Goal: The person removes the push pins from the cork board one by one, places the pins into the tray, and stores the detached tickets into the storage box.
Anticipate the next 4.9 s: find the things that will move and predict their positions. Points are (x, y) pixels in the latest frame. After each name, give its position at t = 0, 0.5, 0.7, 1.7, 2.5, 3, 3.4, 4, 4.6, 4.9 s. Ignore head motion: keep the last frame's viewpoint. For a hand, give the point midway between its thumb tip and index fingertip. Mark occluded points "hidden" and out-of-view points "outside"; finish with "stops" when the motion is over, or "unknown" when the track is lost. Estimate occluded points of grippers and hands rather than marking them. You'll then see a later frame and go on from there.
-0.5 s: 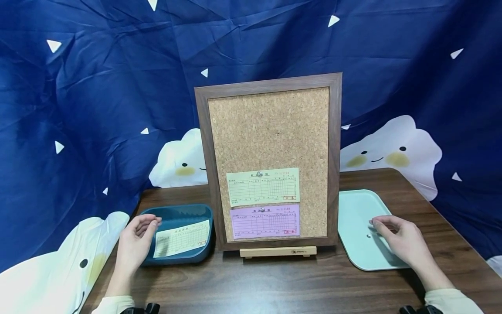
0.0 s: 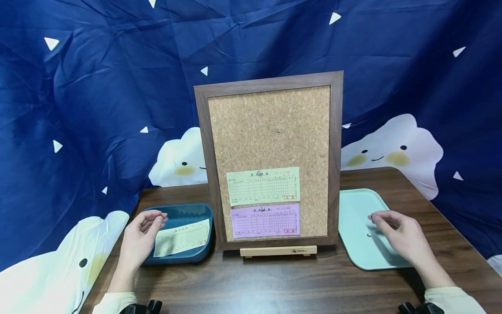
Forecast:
left hand: (168, 214) (173, 211) (175, 209) (187, 204) (195, 199) (200, 198) (203, 198) (205, 197) (211, 196) (214, 195)
right hand: (377, 216) (374, 211) (373, 210) (369, 203) (364, 199) (362, 196) (361, 195) (358, 193) (354, 192) (354, 190)

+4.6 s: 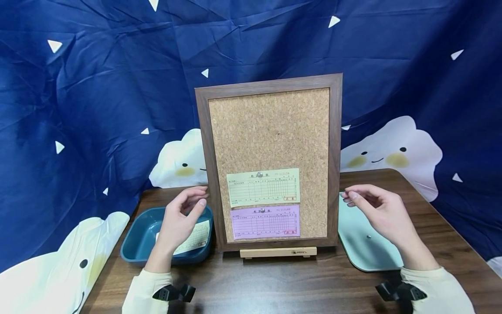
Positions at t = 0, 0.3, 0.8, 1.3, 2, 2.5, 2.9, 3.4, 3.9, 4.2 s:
left hand: (212, 197) (214, 196) (218, 194) (223, 193) (228, 191) (231, 189) (233, 185) (234, 184) (237, 186) (237, 189)
right hand: (354, 193) (353, 191) (348, 189) (340, 187) (324, 186) (312, 186) (304, 183) (289, 181) (283, 179) (281, 179)

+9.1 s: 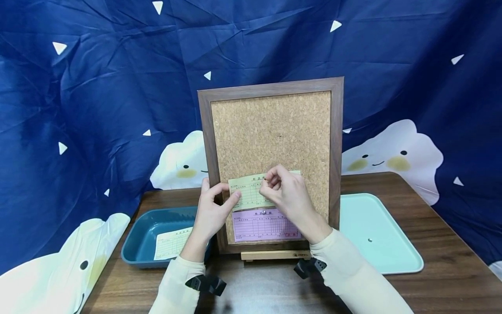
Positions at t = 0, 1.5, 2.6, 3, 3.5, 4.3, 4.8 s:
pale green paper ticket: (260, 194) (257, 190) (248, 187) (246, 187) (242, 188) (236, 191) (227, 190)
small metal push pin: (266, 181) (274, 182) (282, 183) (284, 184) (290, 183) (297, 183) (302, 183)
left hand: (245, 193) (237, 194) (229, 192) (226, 192) (222, 192) (215, 193) (207, 192)
right hand: (272, 184) (283, 186) (290, 187) (293, 186) (298, 185) (306, 185) (309, 185)

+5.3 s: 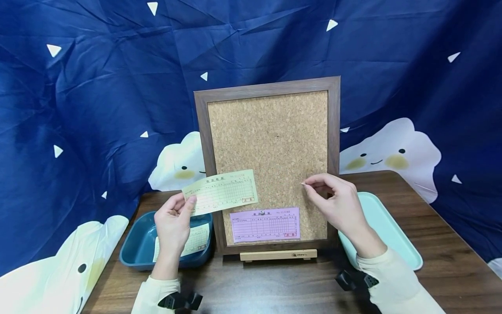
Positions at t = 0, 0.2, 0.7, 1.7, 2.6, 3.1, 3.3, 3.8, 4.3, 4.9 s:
pale green paper ticket: (221, 192) (220, 192) (216, 194) (206, 196) (198, 200) (191, 203) (189, 204) (181, 208) (173, 212) (169, 216)
small metal push pin: (304, 183) (305, 183) (311, 185) (323, 186) (337, 190) (349, 192) (352, 195) (356, 198) (360, 202) (364, 208)
left hand: (200, 193) (198, 193) (195, 195) (184, 198) (178, 201) (171, 204) (168, 206) (161, 210) (154, 214) (150, 219)
right hand: (311, 185) (313, 185) (320, 187) (332, 189) (346, 191) (358, 194) (360, 196) (363, 199) (368, 204) (371, 209)

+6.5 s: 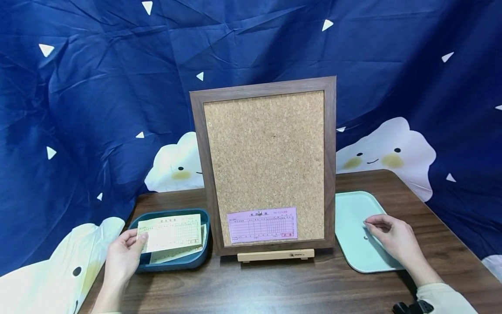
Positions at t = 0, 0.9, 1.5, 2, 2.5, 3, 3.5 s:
pale green paper ticket: (169, 233) (178, 243) stops
left hand: (151, 232) (155, 231) (157, 225) (161, 220) (168, 219) (174, 217) (180, 214)
right hand: (372, 224) (373, 227) (376, 224) (377, 218) (375, 214) (372, 210) (367, 207)

